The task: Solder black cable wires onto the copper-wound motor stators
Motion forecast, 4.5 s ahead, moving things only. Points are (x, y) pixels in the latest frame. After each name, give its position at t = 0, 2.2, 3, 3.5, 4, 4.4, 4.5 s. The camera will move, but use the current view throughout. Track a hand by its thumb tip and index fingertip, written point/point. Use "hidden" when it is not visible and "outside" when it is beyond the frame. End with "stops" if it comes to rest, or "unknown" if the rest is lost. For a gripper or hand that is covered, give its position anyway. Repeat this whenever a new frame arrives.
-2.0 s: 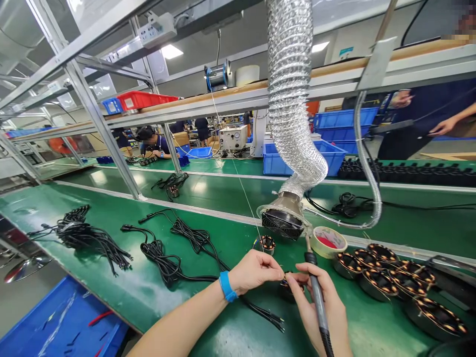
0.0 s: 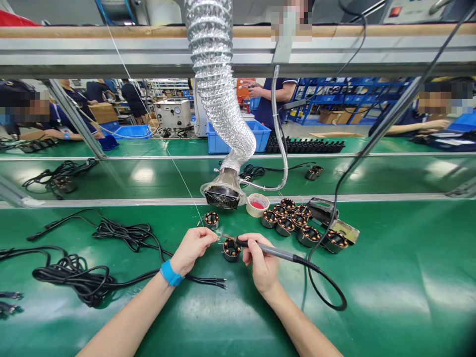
soldering iron with gray handle: (266, 249) (231, 251) (266, 261) (264, 255) (269, 255) (262, 257) (251, 259)
thin silver solder wire: (186, 185) (198, 206) (184, 186) stops
right hand: (250, 238)/(239, 240) (224, 253)/(218, 236) (248, 249)/(238, 254) (245, 246)/(236, 249) (249, 244)/(239, 245) (245, 244)/(236, 241) (236, 245)/(229, 237)

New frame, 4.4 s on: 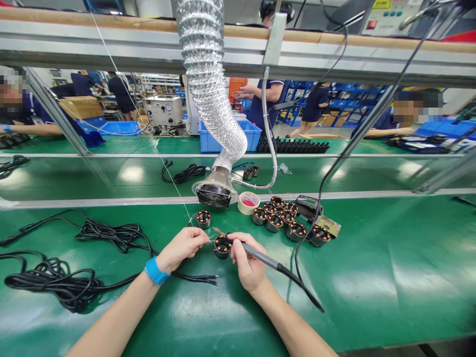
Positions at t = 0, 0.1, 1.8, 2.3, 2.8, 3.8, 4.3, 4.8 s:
soldering iron with gray handle: (253, 252) (243, 254) (212, 244) (223, 249) (236, 254) (250, 256) (263, 267) (266, 265)
right hand: (237, 240)/(228, 238) (228, 242)/(221, 233) (209, 262)/(208, 242) unknown

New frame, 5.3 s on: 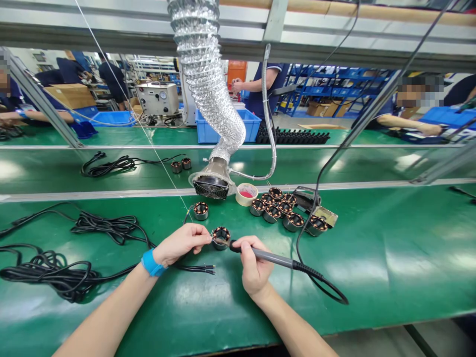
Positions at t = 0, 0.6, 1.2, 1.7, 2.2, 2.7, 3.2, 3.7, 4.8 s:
soldering iron with gray handle: (262, 254) (264, 254) (263, 255) (264, 255) (263, 257) (265, 256) (265, 257) (261, 257) (227, 240)
thin silver solder wire: (170, 177) (170, 177) (170, 178) (169, 178) (169, 178) (163, 180) (160, 175) (157, 176) hidden
left hand: (215, 239)/(209, 243) (215, 239)/(209, 244) (216, 239)/(210, 244) (216, 239)/(210, 245) (215, 238)/(209, 245) (216, 239)/(207, 243) (214, 230)/(205, 237) (216, 224)/(209, 237) unknown
right hand: (244, 242)/(233, 247) (246, 242)/(234, 246) (245, 243)/(234, 246) (245, 243)/(233, 247) (245, 244)/(233, 249) (247, 243)/(235, 248) (248, 244)/(235, 248) (246, 242)/(235, 243) (221, 244)/(216, 228)

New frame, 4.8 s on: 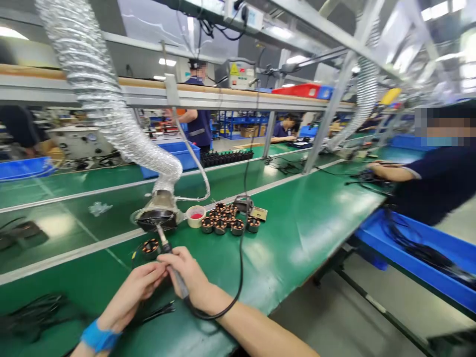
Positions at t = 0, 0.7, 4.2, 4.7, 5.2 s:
soldering iron with gray handle: (173, 265) (187, 261) (221, 255) (222, 264) (224, 251)
thin silver solder wire: hidden (88, 233) hidden hidden (65, 267)
right hand: (168, 272)/(158, 257) (182, 254)/(175, 245) (223, 260)/(213, 253) (220, 263)/(212, 253) (220, 242)/(212, 237)

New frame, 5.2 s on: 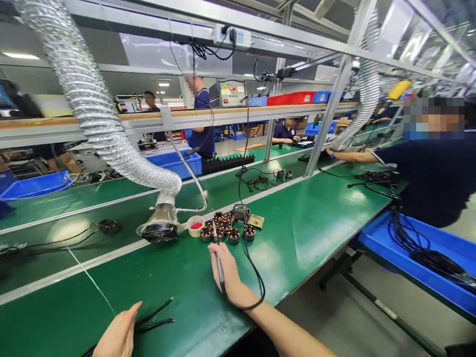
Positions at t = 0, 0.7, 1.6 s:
soldering iron with gray handle: (219, 262) (207, 241) (205, 240)
left hand: (135, 320)/(144, 304) (136, 307)/(143, 300) (136, 312)/(141, 312)
right hand: (216, 253)/(208, 248) (209, 240)/(201, 232) (207, 242)/(198, 234)

